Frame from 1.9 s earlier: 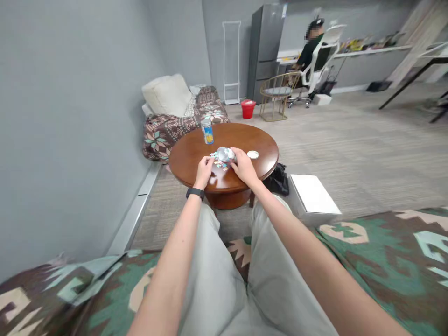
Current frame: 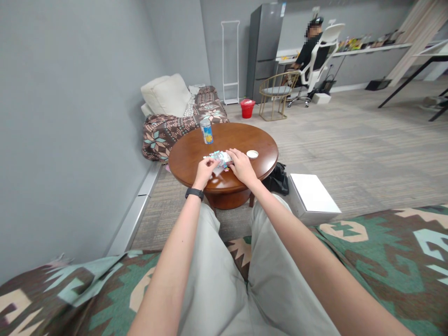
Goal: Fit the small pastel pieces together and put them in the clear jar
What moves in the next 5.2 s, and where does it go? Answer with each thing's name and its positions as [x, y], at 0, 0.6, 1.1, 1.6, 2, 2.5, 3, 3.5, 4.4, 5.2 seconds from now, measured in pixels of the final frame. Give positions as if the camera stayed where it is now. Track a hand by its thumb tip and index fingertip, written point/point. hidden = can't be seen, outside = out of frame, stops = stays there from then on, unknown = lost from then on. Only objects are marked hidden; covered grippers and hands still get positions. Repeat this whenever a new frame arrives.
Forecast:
clear jar with pastel blue and pink label: [225, 159] [235, 149] [235, 150] [235, 150] [226, 158] [236, 149] [239, 146] stops
left hand: [219, 160]/[215, 165] [220, 167]/[219, 167] [219, 167]/[218, 167] [219, 164]/[217, 164] [218, 160]/[216, 162] [209, 163]/[207, 160] [218, 162]/[211, 156] [211, 165]/[213, 162] [212, 166]/[214, 162] [215, 167]/[218, 163]
right hand: [233, 165]/[225, 152] [233, 158]/[237, 148] [233, 158]/[236, 148] [233, 158]/[235, 145] [234, 164]/[227, 151] [234, 156]/[238, 144] [242, 152]/[243, 152] [224, 169]/[218, 165] [223, 165]/[219, 163] [220, 166]/[216, 165]

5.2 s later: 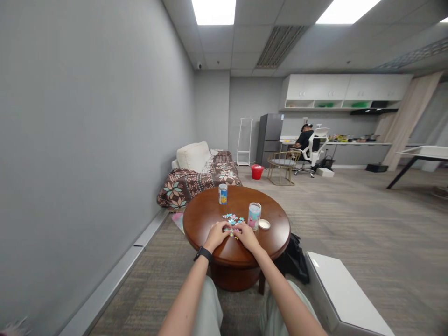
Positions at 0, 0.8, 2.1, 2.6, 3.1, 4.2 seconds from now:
right hand: [235, 231]/[231, 229] [240, 219]/[237, 221] [245, 211]/[242, 212] [241, 240]/[242, 238] [244, 233]/[241, 232] [258, 205]/[253, 205]

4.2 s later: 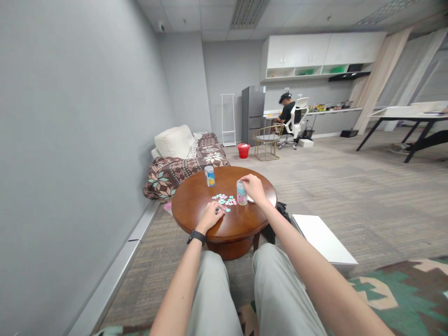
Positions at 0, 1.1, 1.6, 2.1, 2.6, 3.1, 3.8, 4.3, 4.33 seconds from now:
clear jar with pastel blue and pink label: [242, 192] [238, 194] [227, 201] [226, 199] [238, 193] [238, 194] [225, 203] [230, 196] [233, 195]
left hand: [223, 212]/[224, 212] [222, 207]/[219, 206] [219, 205]/[216, 205] [215, 209]/[215, 207] [221, 215]/[223, 212] [225, 213]/[225, 214] [219, 205]/[217, 205] stops
right hand: [244, 182]/[239, 183] [236, 201]/[240, 188] [238, 205]/[230, 193] [234, 206]/[229, 192] [236, 201]/[240, 189] [236, 201]/[240, 188] [235, 207]/[226, 197] [235, 204]/[234, 189] [236, 203]/[236, 188]

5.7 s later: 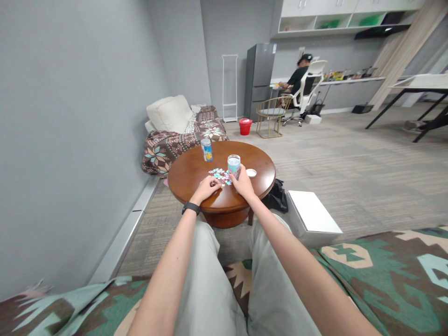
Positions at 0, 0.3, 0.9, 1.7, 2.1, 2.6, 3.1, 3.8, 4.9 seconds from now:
clear jar with pastel blue and pink label: [234, 167] [231, 169] [221, 177] [230, 167] [236, 166] [231, 169] [232, 168] [230, 169] [219, 176]
left hand: [221, 185]/[220, 187] [217, 181]/[216, 183] [215, 179]/[210, 179] [210, 177]/[209, 179] [214, 186]/[216, 183] [216, 185]/[217, 183] [217, 187]/[217, 185] [216, 187]/[216, 183] [211, 176]/[206, 182]
right hand: [231, 174]/[236, 162] [230, 175]/[234, 162] [229, 182]/[221, 172] [230, 176]/[232, 162] [231, 174]/[236, 163] [229, 175]/[233, 165] [229, 176]/[233, 165] [228, 176]/[232, 165] [227, 181]/[221, 169]

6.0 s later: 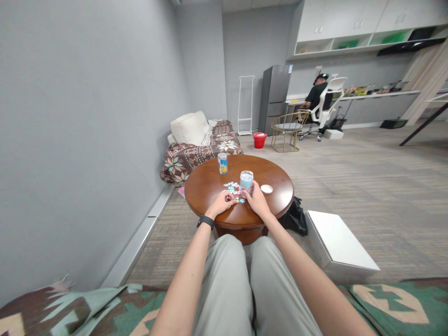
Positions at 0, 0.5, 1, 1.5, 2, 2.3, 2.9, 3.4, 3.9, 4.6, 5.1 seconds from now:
clear jar with pastel blue and pink label: [246, 184] [237, 189] [241, 184] [252, 181] stops
left hand: [236, 201]/[234, 202] [228, 190]/[226, 192] [225, 189]/[226, 192] [227, 197]/[228, 196] [229, 196]/[228, 197] [231, 196]/[231, 195] [232, 200]/[235, 200] [231, 199]/[233, 199] [231, 198]/[232, 198] [234, 198]/[232, 201] [234, 202]/[236, 200]
right hand: [245, 191]/[249, 181] [246, 195]/[241, 183] [244, 192]/[245, 180] [254, 187]/[259, 180] [241, 201]/[237, 198] [243, 199]/[238, 198] [246, 205]/[245, 204] [249, 204]/[247, 204] [251, 172]/[247, 173] [236, 199]/[234, 201] [253, 167]/[251, 169]

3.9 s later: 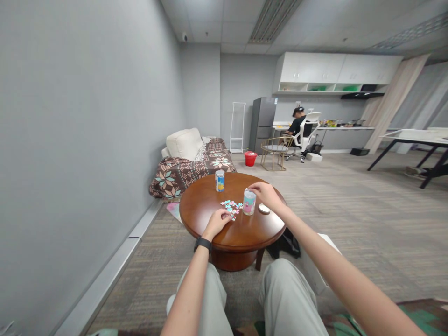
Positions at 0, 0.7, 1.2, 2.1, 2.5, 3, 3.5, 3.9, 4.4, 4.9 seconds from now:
left hand: [231, 218]/[232, 218] [235, 218]/[231, 222] [233, 222]/[235, 221] [230, 222]/[234, 218] [235, 224]/[233, 222] [237, 195]/[240, 193] [226, 213]/[224, 211] [225, 215]/[224, 214] [223, 215]/[223, 215] [222, 217]/[225, 214]
right hand: [251, 192]/[247, 193] [236, 220]/[234, 221] [252, 187]/[250, 189] [240, 213]/[244, 203] stops

